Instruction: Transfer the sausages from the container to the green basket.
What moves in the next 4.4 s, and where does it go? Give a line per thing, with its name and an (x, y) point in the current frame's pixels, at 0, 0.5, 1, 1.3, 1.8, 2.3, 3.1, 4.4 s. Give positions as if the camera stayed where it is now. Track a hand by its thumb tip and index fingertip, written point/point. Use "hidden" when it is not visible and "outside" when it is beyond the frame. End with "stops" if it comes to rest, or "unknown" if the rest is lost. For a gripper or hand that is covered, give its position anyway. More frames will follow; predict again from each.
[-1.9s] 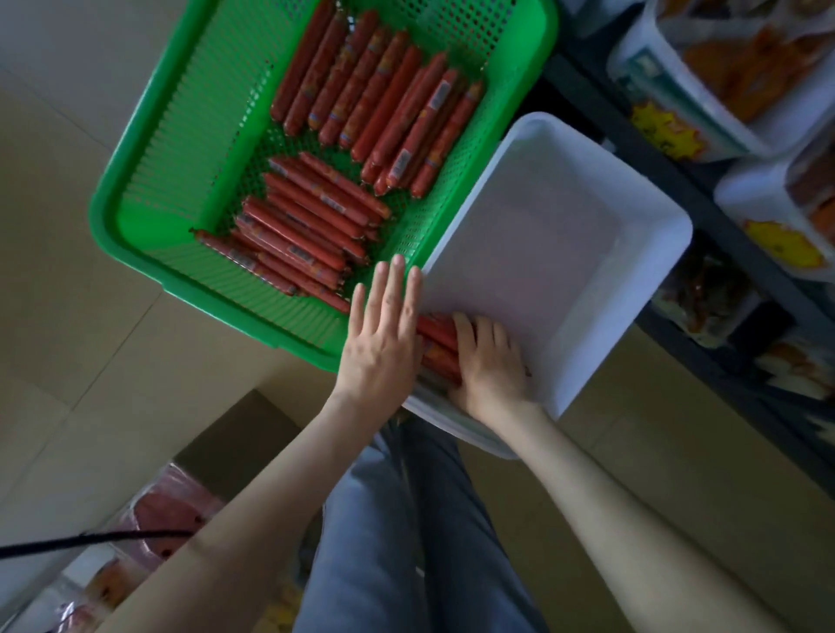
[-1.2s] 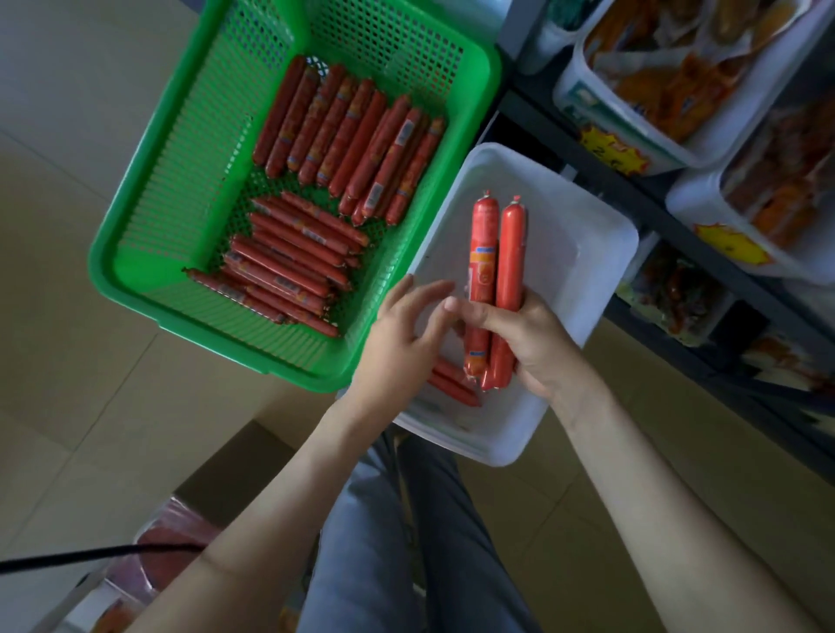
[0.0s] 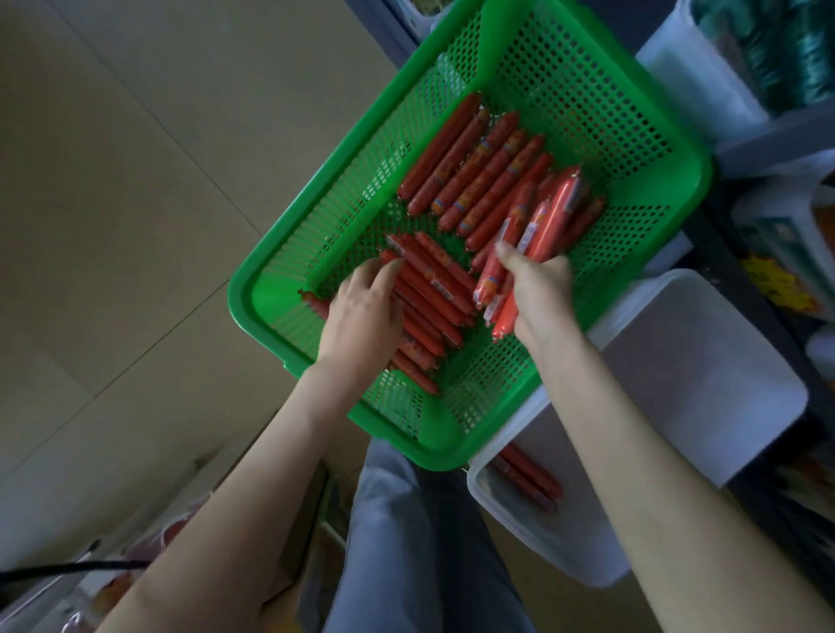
bunch of red sausages: (528, 251) (538, 214) (458, 270) (449, 302) (415, 291) (431, 306) (519, 197) (480, 176)
pair of red sausages: (527, 476) (527, 476) (527, 476) (527, 476) (527, 476) (527, 476) (527, 476) (627, 403)
left hand: (393, 301)/(396, 256) (431, 295)/(423, 239) (437, 286)/(419, 265) (398, 335)/(390, 272) (397, 358)/(377, 317) (384, 347)/(354, 294) (426, 329)/(399, 274) (565, 429)/(550, 370)
right hand: (493, 245)/(508, 244) (499, 205)/(550, 206) (428, 261)/(413, 255) (418, 309)/(420, 299) (394, 322)/(389, 296) (405, 335)/(397, 306) (496, 225)/(510, 190) (622, 421)/(632, 403)

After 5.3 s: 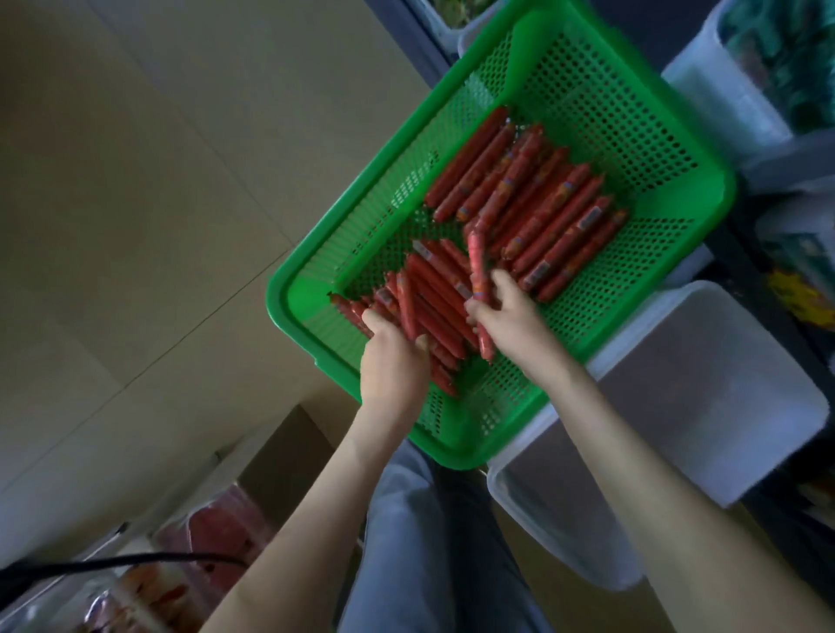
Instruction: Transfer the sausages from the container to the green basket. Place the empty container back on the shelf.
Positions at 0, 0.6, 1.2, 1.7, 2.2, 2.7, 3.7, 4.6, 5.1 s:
white plastic container: (659, 431) (659, 431) (659, 431) (727, 467) (821, 544) (761, 580) hidden hidden hidden
left hand: (413, 332)/(389, 321) (442, 324)/(423, 316) (565, 386)/(543, 323) (724, 522)/(665, 406) (779, 595)/(718, 462) (689, 599)/(686, 510) unknown
right hand: (466, 303)/(466, 282) (493, 353)/(497, 288) (659, 443)/(729, 403) (735, 539)/(800, 508) outside outside unknown

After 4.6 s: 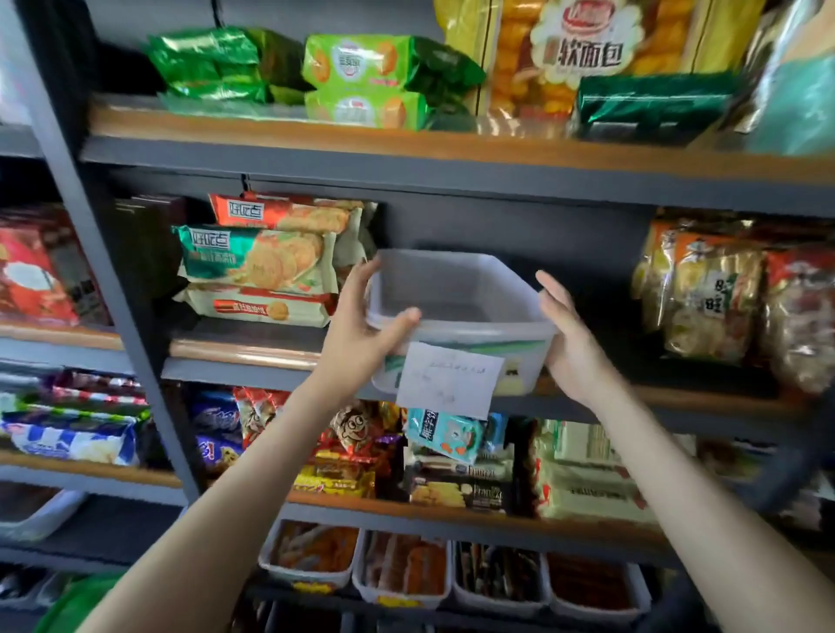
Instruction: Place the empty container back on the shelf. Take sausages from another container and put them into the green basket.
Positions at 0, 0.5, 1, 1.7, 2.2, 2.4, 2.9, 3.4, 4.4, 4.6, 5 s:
white plastic container: (459, 320) (429, 289) (430, 297) hidden hidden hidden hidden hidden hidden hidden hidden
left hand: (419, 306)/(383, 260) (400, 315)/(387, 308) (384, 345)/(373, 301) outside outside outside outside outside outside outside outside
right hand: (536, 294)/(532, 270) (457, 334)/(467, 313) (449, 357)/(454, 305) outside outside outside outside outside outside outside outside

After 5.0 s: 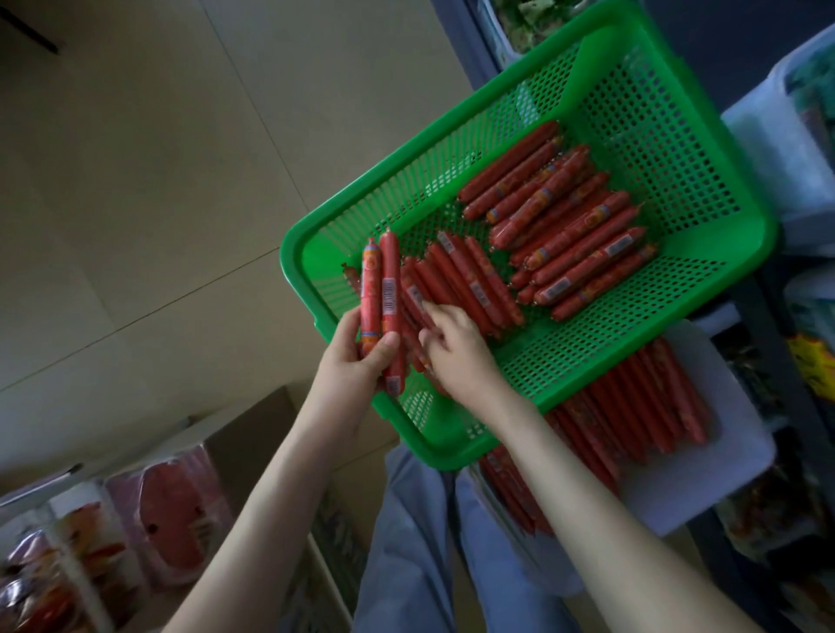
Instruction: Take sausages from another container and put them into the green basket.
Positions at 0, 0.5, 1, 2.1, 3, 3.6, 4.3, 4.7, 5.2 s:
bunch of three red sausages: (381, 311) (461, 259) (495, 272) hidden hidden hidden hidden hidden hidden
bunch of four red sausages: (676, 389) (676, 389) (676, 389) (656, 372) (682, 440) (512, 377) (436, 345) (459, 310) (455, 306)
left hand: (396, 332)/(392, 309) (473, 300)/(478, 281) (492, 318)/(500, 292) (546, 433)/(564, 379) (694, 431)/(673, 421) (506, 380)/(517, 366) (436, 354)/(447, 329) (349, 333)/(344, 322) (360, 336)/(364, 329)
right hand: (424, 327)/(425, 298) (540, 266)/(546, 258) (478, 276)/(477, 279) (623, 409)/(688, 381) (655, 456)/(649, 417) (529, 387)/(507, 364) (430, 367)/(429, 345) (439, 331)/(444, 315) (441, 332)/(448, 321)

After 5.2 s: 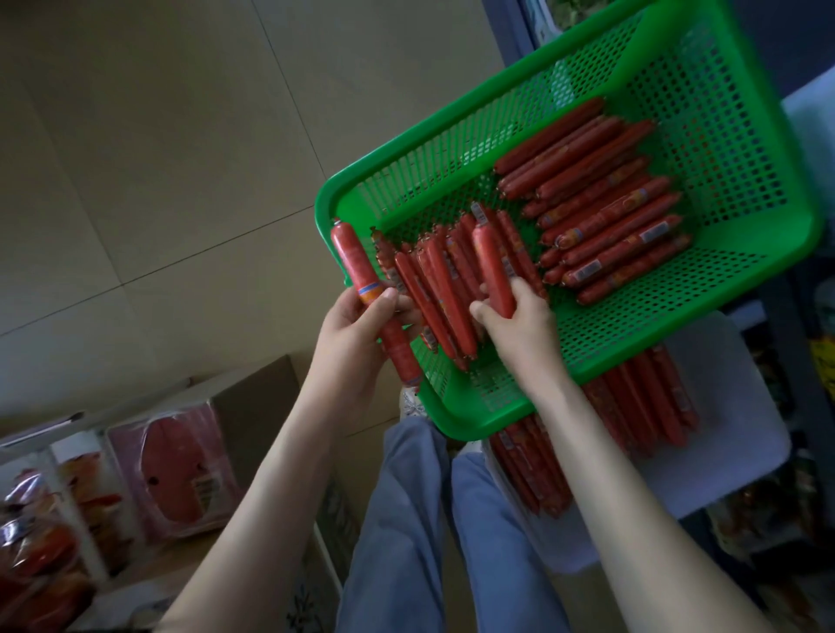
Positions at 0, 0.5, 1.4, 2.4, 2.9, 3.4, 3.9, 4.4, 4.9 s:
bunch of four red sausages: (493, 274) (460, 268) hidden hidden hidden hidden hidden hidden hidden
bunch of red sausages: hidden hidden hidden (642, 397) (818, 463) (735, 375) (557, 305) (444, 295) (634, 229)
left hand: (394, 296)/(400, 288) (476, 272)/(480, 257) (510, 315)/(498, 276) (559, 437)/(590, 374) (735, 450)/(743, 437) (650, 398)/(649, 361) (517, 347)/(519, 322) (408, 335)/(395, 299) (502, 286)/(490, 243)
right hand: (472, 302)/(479, 292) (600, 226)/(582, 191) (646, 252)/(681, 200) (586, 410)/(626, 382) (743, 434)/(745, 415) (711, 358)/(681, 321) (519, 296)/(528, 272) (434, 301)/(444, 279) (608, 233)/(637, 199)

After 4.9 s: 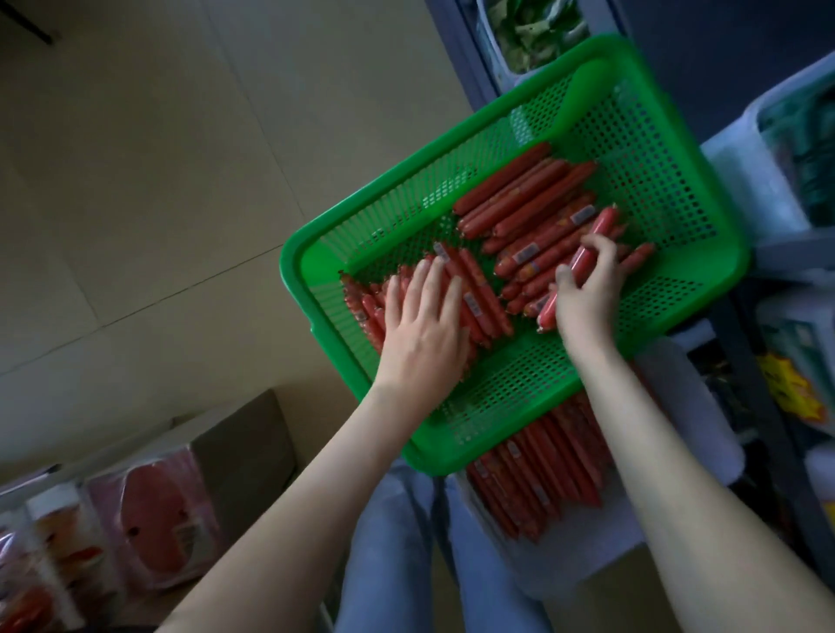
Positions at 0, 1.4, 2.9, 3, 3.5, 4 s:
bunch of red sausages: (577, 268) (655, 300) hidden hidden hidden hidden
bunch of red sausages: hidden (627, 406) (546, 248) (537, 254) (572, 280) (572, 280)
left hand: (459, 327)/(448, 285) (609, 453)/(605, 402) (485, 323)/(479, 271) (478, 329)/(467, 290) (529, 318)/(524, 264) (592, 400)/(575, 348)
right hand: (558, 269)/(581, 237) (626, 450)/(638, 439) (585, 247)/(558, 231) (578, 245)/(551, 235) (632, 258)/(615, 202) (572, 427)/(629, 392)

